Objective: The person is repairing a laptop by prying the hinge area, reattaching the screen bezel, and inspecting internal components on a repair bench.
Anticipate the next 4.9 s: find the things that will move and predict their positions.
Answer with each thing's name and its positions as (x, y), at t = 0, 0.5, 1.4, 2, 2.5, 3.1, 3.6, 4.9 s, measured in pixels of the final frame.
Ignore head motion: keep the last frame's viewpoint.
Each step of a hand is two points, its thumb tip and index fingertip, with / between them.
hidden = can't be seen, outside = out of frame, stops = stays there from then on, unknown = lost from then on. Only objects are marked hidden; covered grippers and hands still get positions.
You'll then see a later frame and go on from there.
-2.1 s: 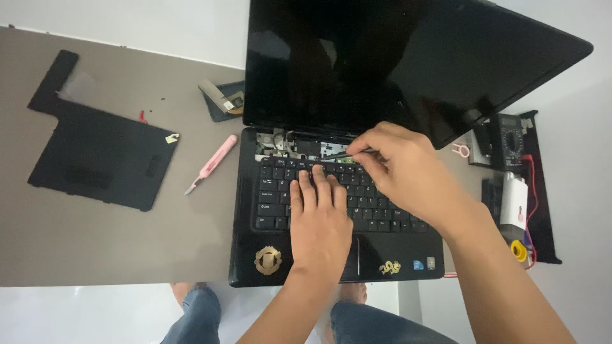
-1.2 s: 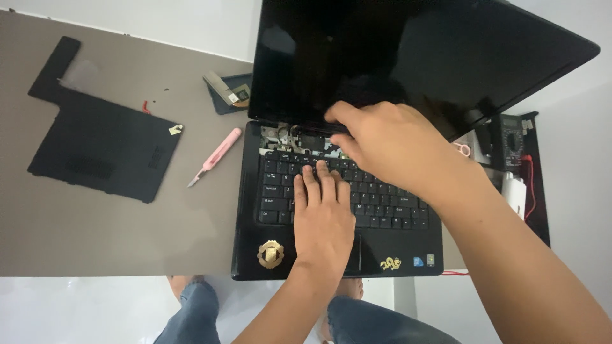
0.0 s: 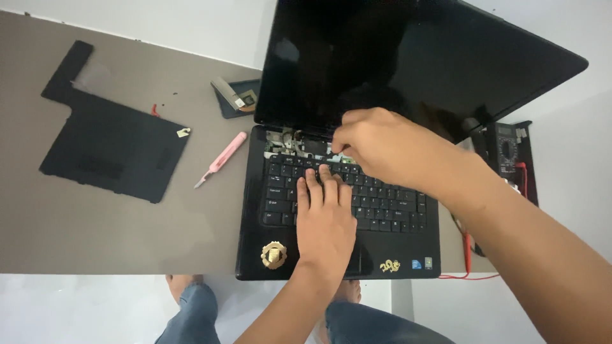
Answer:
slim metal screwdriver: (342, 150) (340, 146) (345, 147) (340, 152) (340, 147) (341, 145) (346, 144) (349, 138)
right hand: (348, 150)/(341, 156) (344, 151)/(330, 151) (351, 151)/(335, 141) (355, 150)/(360, 154) (334, 158)/(330, 138) (345, 152)/(333, 147) (350, 154)/(330, 141) (338, 150)/(346, 142)

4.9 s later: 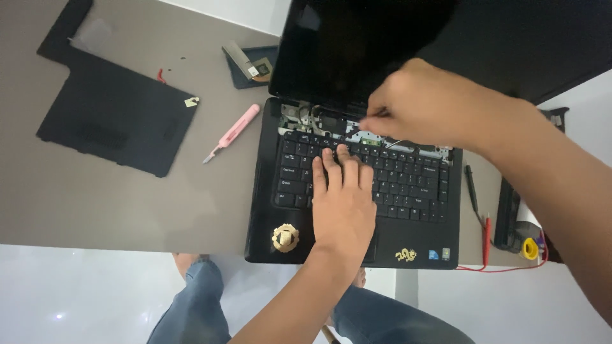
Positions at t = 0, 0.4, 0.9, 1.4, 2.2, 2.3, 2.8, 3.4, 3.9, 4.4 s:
slim metal screwdriver: (376, 117) (377, 117) (360, 127) (374, 124) (360, 124) (360, 121) (364, 123) (358, 134) (375, 133) (371, 135)
left hand: (369, 201)/(357, 163) (368, 201)/(357, 163) (368, 201)/(356, 161) (367, 200)/(356, 163) (369, 201)/(358, 162) (368, 200)/(357, 162) (357, 192)/(357, 162) (372, 189)/(344, 154) (373, 180)/(325, 145) (374, 187)/(331, 147)
right hand: (363, 129)/(372, 121) (367, 129)/(364, 127) (361, 109)/(361, 113) (365, 144)/(346, 106) (354, 141)/(352, 120) (360, 126)/(354, 129) (363, 130)/(372, 134) (365, 133)/(385, 146) (375, 142)/(374, 134) (370, 141)/(369, 134)

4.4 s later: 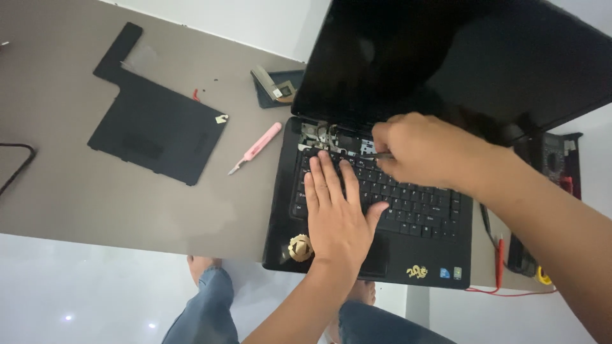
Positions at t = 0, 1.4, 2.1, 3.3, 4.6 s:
slim metal screwdriver: (384, 155) (368, 156) (454, 193) (483, 209) hidden
left hand: (386, 204)/(346, 164) (385, 210)/(346, 165) (365, 206)/(364, 179) (395, 234)/(375, 219) (385, 195)/(369, 167)
right hand: (384, 161)/(383, 154) (376, 161)/(381, 151) (452, 202)/(452, 209) (479, 217)/(487, 213) (497, 211)/(495, 206)

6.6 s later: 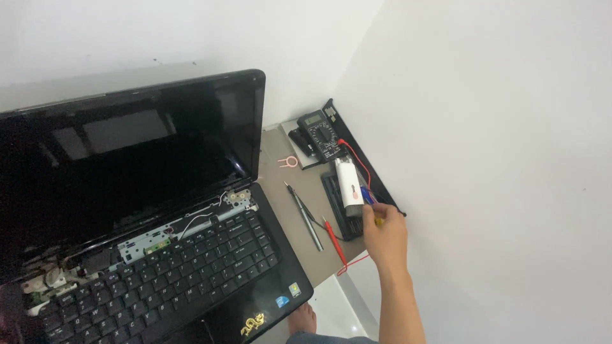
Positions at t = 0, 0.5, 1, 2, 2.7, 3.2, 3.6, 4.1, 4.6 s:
black Dell laptop: (153, 234) (153, 234) (153, 234) (153, 234) (145, 232) (154, 230) (156, 236) (166, 233) (156, 236)
long black hinge cover strip: (361, 161) (365, 163) (364, 160) (433, 227) outside outside outside outside outside
right hand: (366, 206)/(376, 206) (393, 205)/(400, 196) (389, 209)/(394, 203) (477, 247)/(471, 238) (270, 242)/(289, 234) (274, 246)/(284, 235) (276, 256)/(289, 240) (234, 195)/(252, 144) (124, 121)/(140, 61)

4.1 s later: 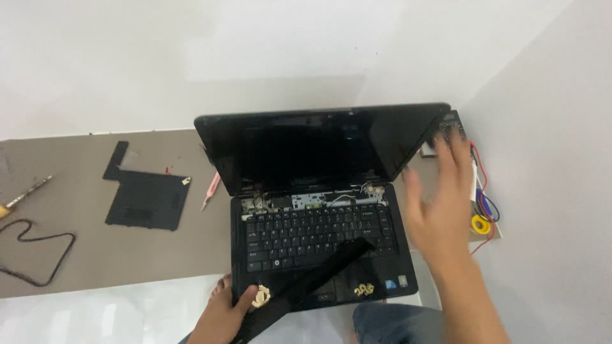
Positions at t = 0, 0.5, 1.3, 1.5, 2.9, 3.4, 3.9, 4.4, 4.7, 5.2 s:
long black hinge cover strip: (308, 285) (309, 283) (310, 289) (308, 291) (322, 201) (320, 194) (321, 196) (321, 195) (319, 195) (316, 200)
left hand: (255, 283)/(237, 274) (260, 283)/(230, 277) (261, 280)/(241, 274) (255, 274)/(242, 281) (221, 181)/(237, 195) (232, 178)/(247, 189) (272, 201)/(257, 194) (266, 205)/(254, 200) (261, 210)/(252, 203) (262, 211)/(251, 199)
right hand: (406, 176)/(431, 144) (335, 110)/(353, 72) (349, 201)/(349, 196) (354, 198)/(352, 192) (395, 167)/(393, 173) (375, 185)/(375, 167) (373, 186)/(377, 167) (373, 185)/(379, 173) (372, 184)/(373, 177) (367, 186)/(368, 182)

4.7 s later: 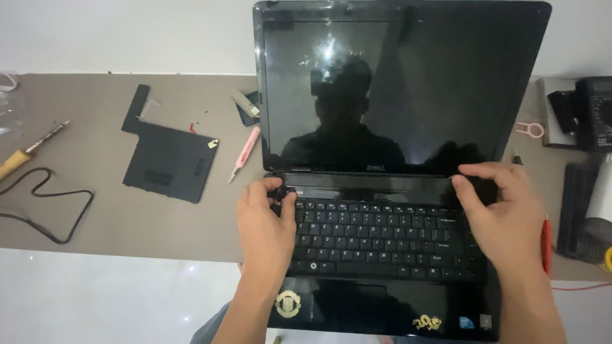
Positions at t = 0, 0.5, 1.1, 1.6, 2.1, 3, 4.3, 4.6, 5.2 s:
long black hinge cover strip: (373, 188) (368, 193) (384, 184) (376, 188) (374, 188) stops
left hand: (290, 196)/(280, 185) (292, 198)/(279, 179) (293, 197)/(282, 183) (292, 198)/(278, 182) (290, 203)/(265, 188) (276, 188)/(265, 176) (280, 190)/(263, 183) stops
right hand: (459, 184)/(463, 172) (449, 183)/(452, 177) (491, 164)/(506, 159) (459, 177)/(462, 170) (462, 177)/(465, 169) (463, 181)/(467, 172) (478, 187)/(482, 190) (496, 196)/(483, 190) (483, 198)/(479, 190)

